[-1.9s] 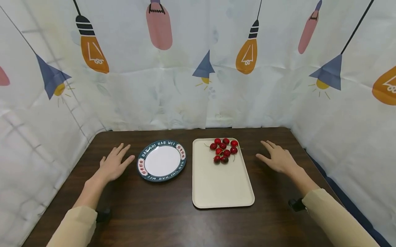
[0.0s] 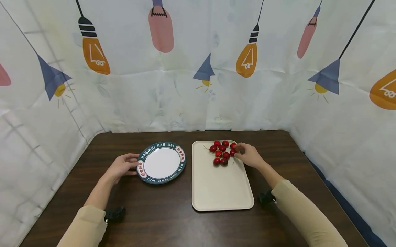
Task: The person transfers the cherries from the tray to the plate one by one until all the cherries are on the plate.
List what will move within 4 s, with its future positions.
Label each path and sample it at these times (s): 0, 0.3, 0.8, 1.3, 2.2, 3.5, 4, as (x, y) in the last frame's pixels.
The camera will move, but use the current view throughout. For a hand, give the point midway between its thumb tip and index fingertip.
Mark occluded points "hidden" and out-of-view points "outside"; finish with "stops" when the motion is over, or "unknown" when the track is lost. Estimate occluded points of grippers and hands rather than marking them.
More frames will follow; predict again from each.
red cherry: (233, 153) (233, 153) (233, 154) (233, 147) (198, 152) (178, 158) (149, 176)
right hand: (229, 152) (228, 154) (228, 154) (223, 149) (192, 153) (172, 159) (187, 153)

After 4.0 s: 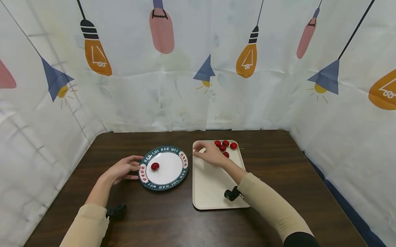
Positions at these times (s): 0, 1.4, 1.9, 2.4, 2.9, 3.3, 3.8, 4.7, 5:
red cherry: (233, 145) (233, 145) (233, 146) (233, 146) (232, 144) (228, 140) (214, 141) (193, 153) (186, 157)
right hand: (187, 152) (231, 143) (229, 144) (226, 147) (226, 144) (222, 141) (208, 142) (186, 154) (179, 159)

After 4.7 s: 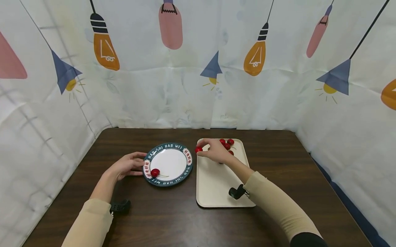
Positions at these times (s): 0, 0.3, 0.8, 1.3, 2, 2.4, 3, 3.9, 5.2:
red cherry: (199, 150) (192, 154) (179, 162) (170, 172) stops
right hand: (191, 151) (183, 156) (170, 165) (161, 169) (171, 165) (178, 161) (195, 156) (221, 152) (224, 154)

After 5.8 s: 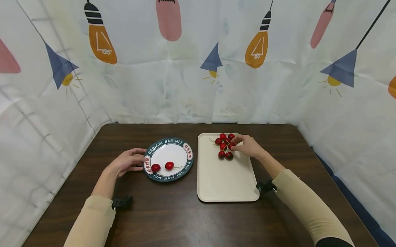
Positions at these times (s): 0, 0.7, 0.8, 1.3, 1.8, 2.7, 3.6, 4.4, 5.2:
red cherry: (231, 146) (223, 144) (220, 144) (208, 147) (197, 151) (176, 160) stops
right hand: (226, 146) (217, 143) (215, 144) (202, 147) (190, 152) (180, 155) (198, 150) (217, 149) (224, 154)

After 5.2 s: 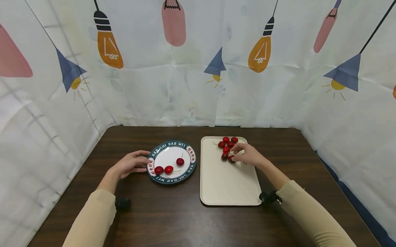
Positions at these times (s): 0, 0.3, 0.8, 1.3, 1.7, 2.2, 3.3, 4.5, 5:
dark red cherry: (231, 158) (231, 158) (232, 159) (232, 155) (229, 151) (218, 150) (189, 162) (177, 168) (177, 168)
right hand: (227, 156) (226, 158) (226, 160) (227, 157) (223, 153) (212, 152) (183, 164) (199, 158) (212, 156)

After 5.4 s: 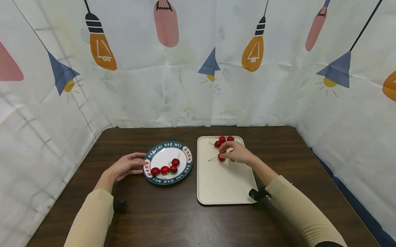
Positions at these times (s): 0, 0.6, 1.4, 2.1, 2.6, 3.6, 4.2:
red cherry: (221, 157) (221, 157) (221, 158) (217, 153) (207, 151) (195, 154) (199, 162)
right hand: (214, 155) (216, 157) (214, 159) (210, 156) (200, 154) (187, 156) (185, 157)

